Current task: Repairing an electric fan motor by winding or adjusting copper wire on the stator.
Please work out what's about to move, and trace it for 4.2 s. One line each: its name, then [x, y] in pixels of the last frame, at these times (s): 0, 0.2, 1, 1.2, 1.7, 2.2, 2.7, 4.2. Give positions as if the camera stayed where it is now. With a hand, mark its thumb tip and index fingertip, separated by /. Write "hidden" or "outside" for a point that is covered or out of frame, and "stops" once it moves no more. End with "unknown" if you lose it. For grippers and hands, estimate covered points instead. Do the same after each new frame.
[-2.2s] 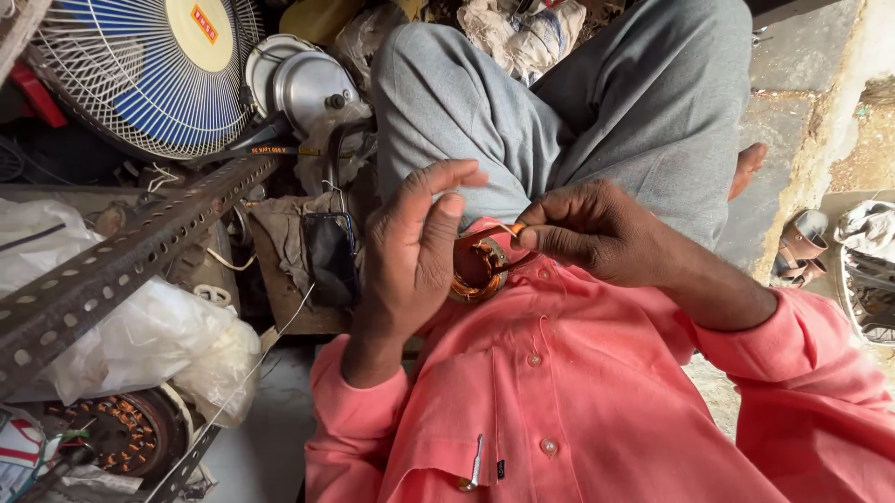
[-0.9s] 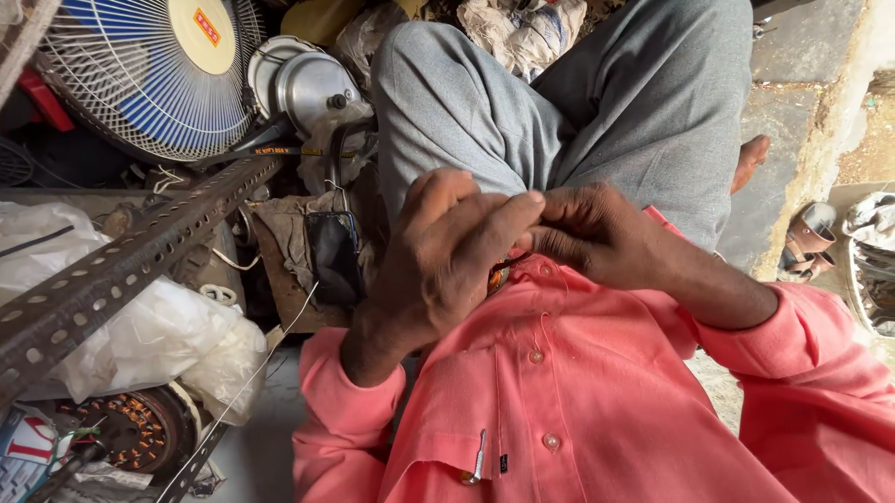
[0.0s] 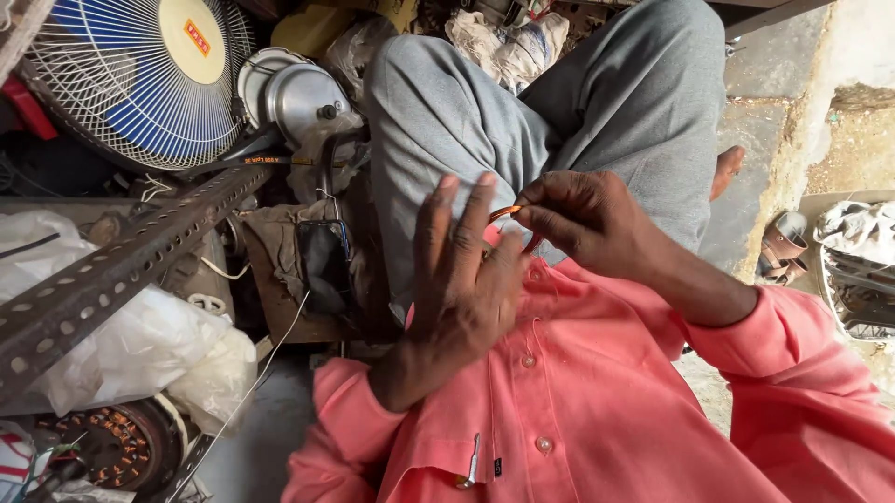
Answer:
small copper-wound stator with lead wires: [495, 246] [511, 238] [526, 242] [530, 243] [540, 245] [539, 244] [510, 306] hidden
left hand: [529, 256]/[520, 241] [511, 223]/[492, 212] [528, 243]/[530, 224] [539, 245]/[544, 223] [538, 218]/[544, 205] [538, 218]/[539, 207] [550, 239]/[536, 213] [505, 223]/[494, 198]
right hand: [525, 213]/[521, 215] [526, 215]/[523, 215] [534, 219]/[530, 208] [543, 238]/[535, 214] [558, 235]/[552, 208] [560, 227]/[560, 208] [545, 243]/[537, 244] [519, 237]/[519, 238]

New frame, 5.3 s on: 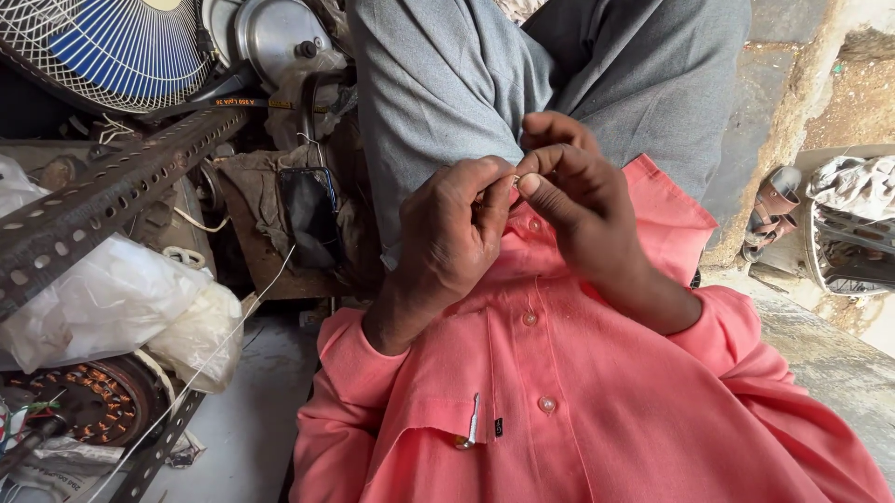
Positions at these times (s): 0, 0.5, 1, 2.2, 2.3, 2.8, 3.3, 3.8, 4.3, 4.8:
small copper-wound stator with lead wires: hidden hidden [503, 218] [497, 227] [498, 228] [500, 223] [511, 215] [529, 212] [521, 202] [501, 228]
left hand: [510, 176]/[487, 160] [515, 186]/[515, 169] [494, 173]/[487, 169] [500, 191]/[504, 193] [501, 189]/[505, 190] [501, 198]/[500, 193] [493, 197]/[493, 193] [524, 218]/[516, 211] [522, 213]/[515, 202] [506, 190]/[511, 190]
right hand: [524, 180]/[520, 176] [531, 186]/[521, 187] [518, 194]/[526, 185] [513, 199]/[515, 185] [516, 193]/[520, 182] [520, 187]/[513, 157] [513, 186]/[525, 168] [544, 210]/[547, 203] [534, 215]/[528, 203] [531, 194]/[529, 188]

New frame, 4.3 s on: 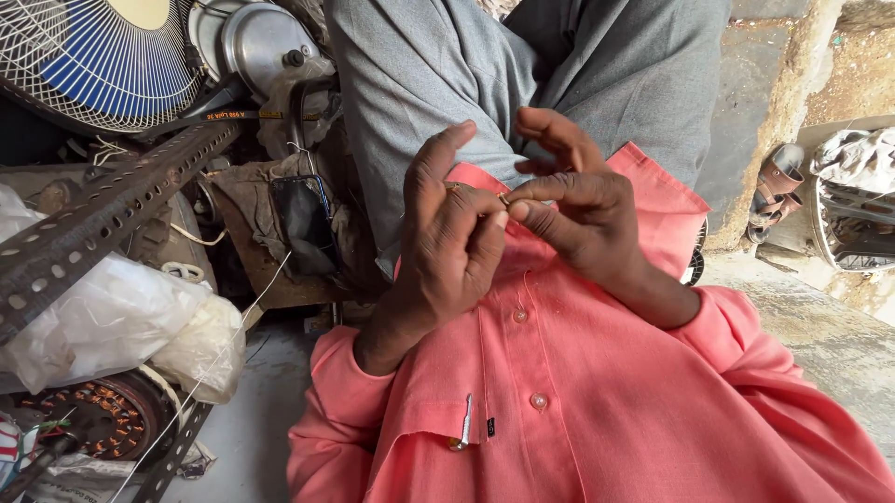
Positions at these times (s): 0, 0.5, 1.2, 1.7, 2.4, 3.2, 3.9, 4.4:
small copper-wound stator with lead wires: [501, 201] [484, 229] hidden hidden hidden hidden [494, 206] [490, 206]
left hand: [502, 213]/[494, 202] [485, 191]/[491, 189] [511, 206]/[520, 174] [510, 173]/[505, 158] [508, 166]/[499, 148] [509, 176]/[506, 157] [493, 162]/[491, 133] [504, 189]/[498, 166]
right hand: [516, 213]/[509, 201] [511, 193]/[509, 186] [516, 188]/[512, 180] [513, 182]/[516, 175] [510, 174]/[519, 165] [517, 176]/[514, 173] [517, 170]/[522, 162] [531, 175]/[514, 162]

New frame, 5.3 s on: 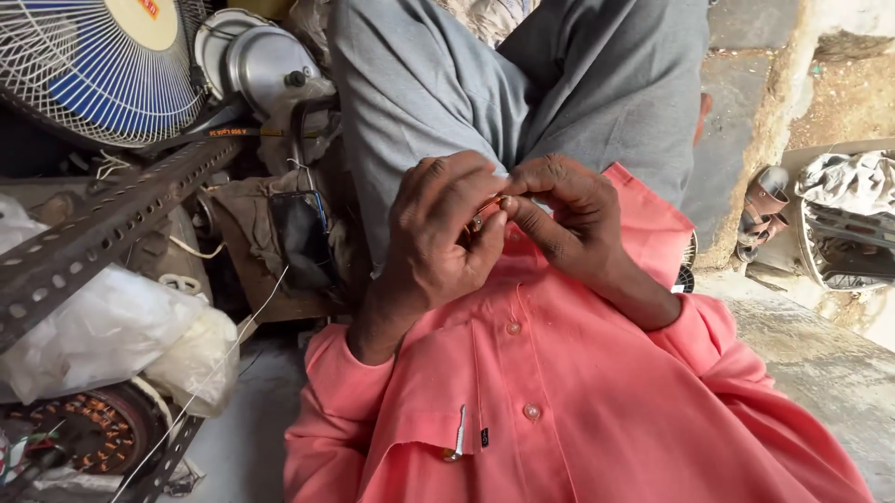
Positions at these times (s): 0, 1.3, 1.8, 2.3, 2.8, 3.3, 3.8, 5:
small copper-wound stator with lead wires: [480, 219] [493, 220] [502, 199] [492, 206] [464, 221] [452, 225] [441, 237] hidden
left hand: [502, 201]/[498, 179] [495, 193]/[487, 190] [501, 202]/[491, 196] [495, 208]/[484, 203] [496, 239]/[487, 231] [481, 234]/[473, 226] [471, 219]/[476, 217] [493, 196]/[496, 181]
right hand: [507, 206]/[506, 193] [508, 199]/[518, 185] [521, 204]/[515, 201] [523, 209]/[517, 210] [528, 229]/[520, 238] [500, 231]/[493, 222] [490, 225]/[491, 206] [510, 204]/[508, 208]

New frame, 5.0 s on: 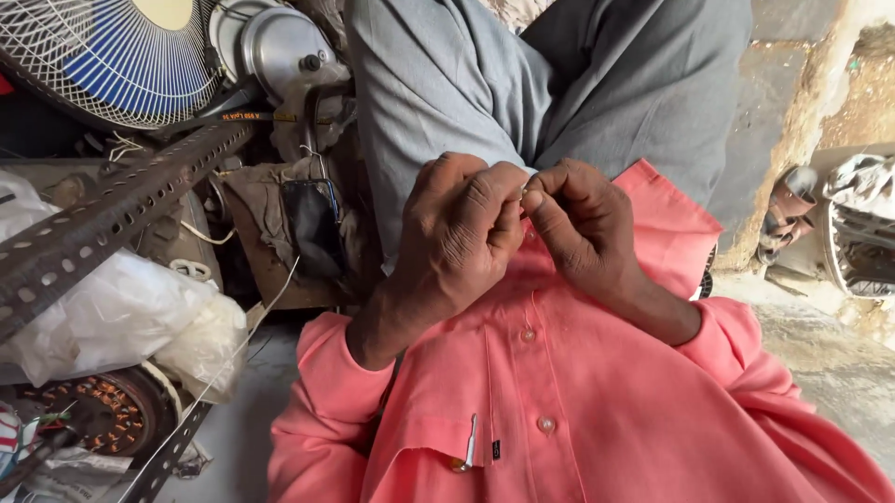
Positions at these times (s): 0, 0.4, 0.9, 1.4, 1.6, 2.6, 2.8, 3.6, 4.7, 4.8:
small copper-wound stator with lead wires: hidden hidden hidden hidden hidden [494, 205] [492, 205] [512, 214] hidden hidden
left hand: [517, 189]/[522, 172] [514, 193]/[525, 162] [522, 205]/[535, 174] [526, 203]/[533, 166] [536, 215]/[552, 181] [513, 176]/[508, 144] [512, 178]/[506, 144] [516, 183]/[513, 143] [528, 213]/[525, 175] [514, 226]/[503, 180]
right hand: [533, 198]/[531, 203] [537, 202]/[531, 199] [538, 196]/[527, 196] [535, 204]/[527, 208] [542, 199]/[534, 201] [540, 189]/[539, 192] [541, 184]/[550, 165] [525, 202]/[528, 192] [528, 221]/[519, 198] [526, 228]/[518, 210]

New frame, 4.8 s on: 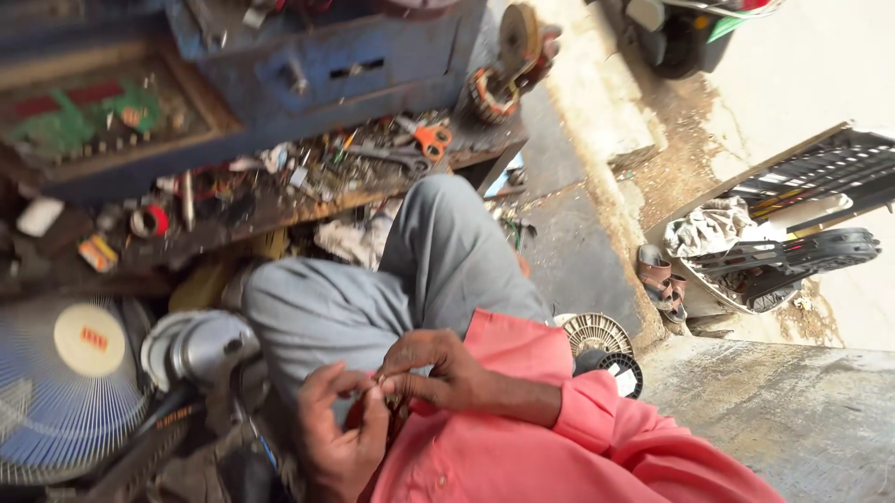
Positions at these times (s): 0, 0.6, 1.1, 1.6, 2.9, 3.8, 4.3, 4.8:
small copper-wound stator with lead wires: hidden [406, 415] [379, 404] [362, 394] [344, 400] [367, 396] [354, 390] [361, 387]
left hand: [379, 391]/[347, 367] [395, 377]/[384, 357] [352, 370]/[349, 361] [370, 367]/[362, 365] [372, 394]/[362, 393] [359, 381]/[353, 372] [359, 367]/[340, 363] [367, 383]/[352, 358]
right hand: [389, 387]/[379, 378] [403, 371]/[400, 367] [405, 347]/[395, 351] [394, 372]/[382, 356] [387, 379]/[377, 381] [377, 370]/[371, 370] [378, 369]/[377, 367] [379, 362]/[375, 367]

